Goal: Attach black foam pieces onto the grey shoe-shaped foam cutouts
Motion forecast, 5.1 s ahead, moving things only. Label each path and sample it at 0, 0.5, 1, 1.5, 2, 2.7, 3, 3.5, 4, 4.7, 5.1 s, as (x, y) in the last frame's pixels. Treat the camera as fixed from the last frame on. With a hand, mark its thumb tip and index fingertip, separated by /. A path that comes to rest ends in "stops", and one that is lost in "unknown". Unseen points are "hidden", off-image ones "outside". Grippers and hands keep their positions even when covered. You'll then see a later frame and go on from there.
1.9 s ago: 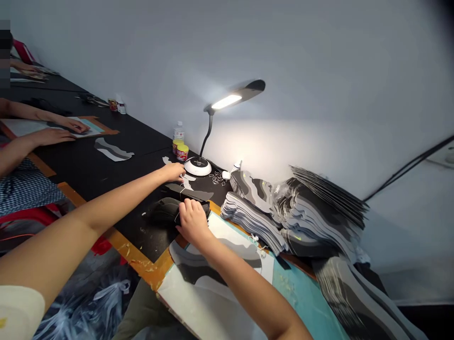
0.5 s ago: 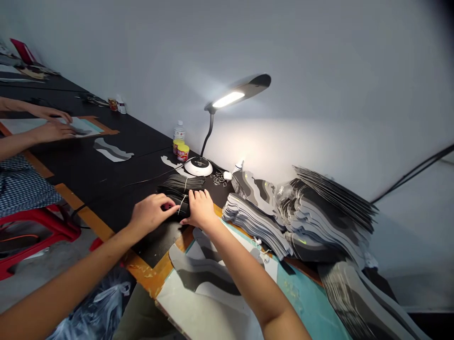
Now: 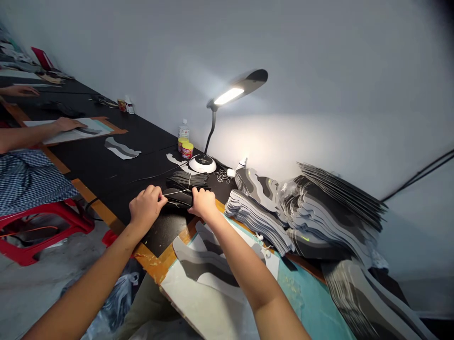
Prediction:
stack of black foam pieces: (181, 198) (180, 201) (179, 196) (192, 198) (196, 192) (191, 188) (195, 191) stops
thin pale tie string: (174, 194) (119, 201) (160, 181) (167, 179) stops
black foam piece: hidden hidden hidden hidden hidden (189, 204) (189, 204) (189, 204) (191, 206) (230, 274) (228, 282)
left hand: (163, 195)/(159, 200) (119, 198)/(115, 203) (161, 178)/(162, 172) (180, 197)/(193, 188) (202, 179)/(196, 165) (178, 172)/(172, 167) (184, 178)/(177, 172) (179, 174)/(177, 169) (194, 203)/(193, 203) (236, 272)/(227, 269) (238, 285)/(231, 277)
right hand: (188, 212)/(195, 193) (193, 213)/(197, 192) (186, 212)/(197, 186) (212, 210)/(217, 188) (280, 272)/(279, 256) (285, 268)/(279, 258) (289, 267)/(284, 257) (285, 266)/(282, 250) (294, 270)/(290, 256) (244, 270)/(243, 261) (248, 281)/(248, 277)

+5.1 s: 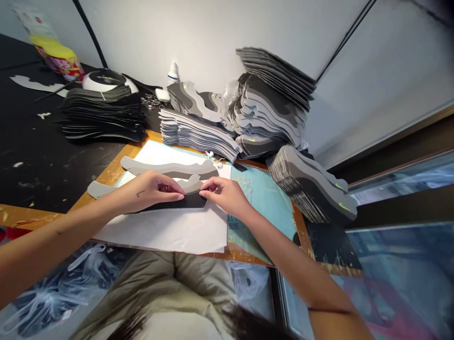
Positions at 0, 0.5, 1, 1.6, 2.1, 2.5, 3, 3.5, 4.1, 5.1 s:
black foam piece: (177, 202) (179, 204) (179, 205) (180, 204) (180, 204) (181, 203) (179, 205) (175, 206) (162, 206) (154, 208)
left hand: (186, 198)/(182, 198) (184, 198)/(181, 200) (184, 199)/(178, 200) (184, 199)/(177, 201) (184, 199)/(176, 201) (184, 199)/(177, 200) (186, 200)/(180, 200) (185, 199)/(178, 201) (169, 199)/(165, 201) (154, 202)/(153, 202)
right hand: (200, 193)/(201, 191) (200, 196)/(200, 194) (197, 198)/(199, 195) (201, 193)/(203, 191) (202, 193)/(203, 192) (203, 188)/(205, 188) (190, 204)/(196, 201) (183, 205)/(196, 201) (170, 205)/(189, 198) (169, 204)/(180, 202)

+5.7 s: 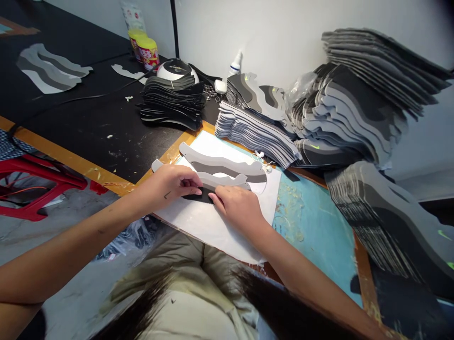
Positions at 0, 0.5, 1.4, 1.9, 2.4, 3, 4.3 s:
black foam piece: (200, 196) (199, 195) (219, 171) hidden hidden hidden (226, 235)
grey shoe-shaped foam cutout: (202, 183) (202, 183) (217, 173) (227, 197) (227, 188) (246, 162) (209, 209)
grey shoe-shaped foam cutout: (223, 165) (223, 165) (221, 205) (220, 241) (223, 228) (235, 193) (234, 168)
left hand: (203, 192)/(199, 190) (189, 191)/(202, 186) (202, 180)/(208, 162) (194, 207)/(197, 168) (198, 173)/(199, 170) (228, 173)/(220, 145) (212, 225)/(219, 218)
right hand: (211, 196)/(220, 197) (210, 197)/(217, 198) (237, 176)/(241, 168) (308, 187)/(281, 175) (289, 177)/(273, 172) (293, 189)/(288, 187) (255, 201)/(245, 185)

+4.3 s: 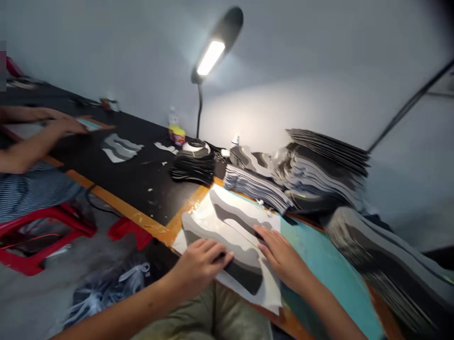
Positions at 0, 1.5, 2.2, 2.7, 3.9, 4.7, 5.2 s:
black foam piece: (238, 270) (216, 252) (235, 259) (234, 262) hidden (231, 255) (234, 257)
grey shoe-shaped foam cutout: (221, 248) (213, 237) (222, 242) (226, 242) (249, 245) (214, 237) (206, 239)
left hand: (225, 260)/(231, 255) (198, 247)/(206, 251) (215, 287)/(226, 247) (218, 267)/(227, 250) (237, 235)/(232, 224) (219, 254)/(222, 249) (244, 267)/(246, 256)
right hand: (259, 241)/(250, 227) (207, 248)/(208, 246) (278, 262)/(256, 244) (247, 282)/(246, 251) (296, 251)/(277, 239) (258, 268)/(253, 253) (244, 271)/(249, 257)

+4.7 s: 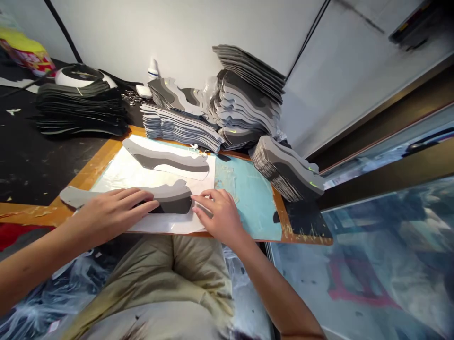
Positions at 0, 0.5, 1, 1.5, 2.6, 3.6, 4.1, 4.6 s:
black foam piece: (165, 207) (170, 208) (170, 206) (171, 205) (173, 206) (174, 209) stops
grey shoe-shaped foam cutout: (138, 196) (129, 202) (129, 201) (125, 203) (123, 203) (125, 206) (130, 204) (134, 202)
left hand: (146, 211)/(155, 205) (179, 212)/(183, 202) (182, 213)/(178, 204) (182, 206)/(177, 204) (185, 207)/(177, 203) (185, 201)/(179, 203) (186, 201)/(179, 201) unknown
right hand: (195, 208)/(191, 198) (183, 216)/(188, 202) (185, 205)/(186, 201) (180, 212)/(182, 202) (196, 202)/(196, 187) (200, 221)/(190, 212) (197, 225)/(182, 218) (199, 228)/(183, 215)

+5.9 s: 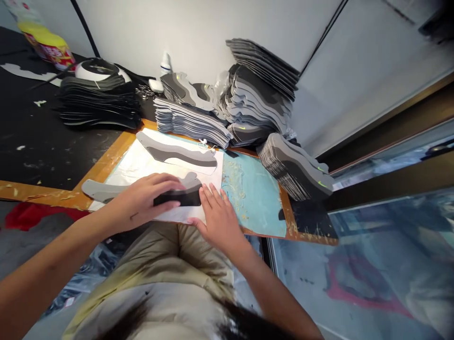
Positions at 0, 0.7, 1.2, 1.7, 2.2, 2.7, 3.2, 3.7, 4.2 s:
black foam piece: (177, 198) hidden hidden hidden hidden hidden (263, 202) (261, 197) (259, 193)
grey shoe-shaped foam cutout: (145, 194) (148, 174) (153, 171) (166, 180) (166, 173) (174, 179) (267, 189) (282, 206) (282, 206)
grey shoe-shaped foam cutout: (177, 153) (177, 153) (177, 153) (177, 153) (177, 153) (177, 153) (177, 153) (183, 157) (172, 176)
left hand: (178, 200)/(184, 189) (118, 169)/(131, 165) (125, 159)/(136, 161) (151, 164)/(159, 161) (137, 167)/(138, 165) (141, 163)/(150, 168) (154, 178)/(162, 178) (157, 162)/(162, 144) (142, 177)/(152, 161)
right hand: (189, 219)/(199, 189) (187, 169)/(189, 172) (195, 154)/(192, 155) (197, 149)/(197, 161) (225, 150)/(221, 167) (210, 186)/(199, 179) (276, 224)/(270, 205) (214, 175)/(214, 158) (193, 196)/(191, 163)

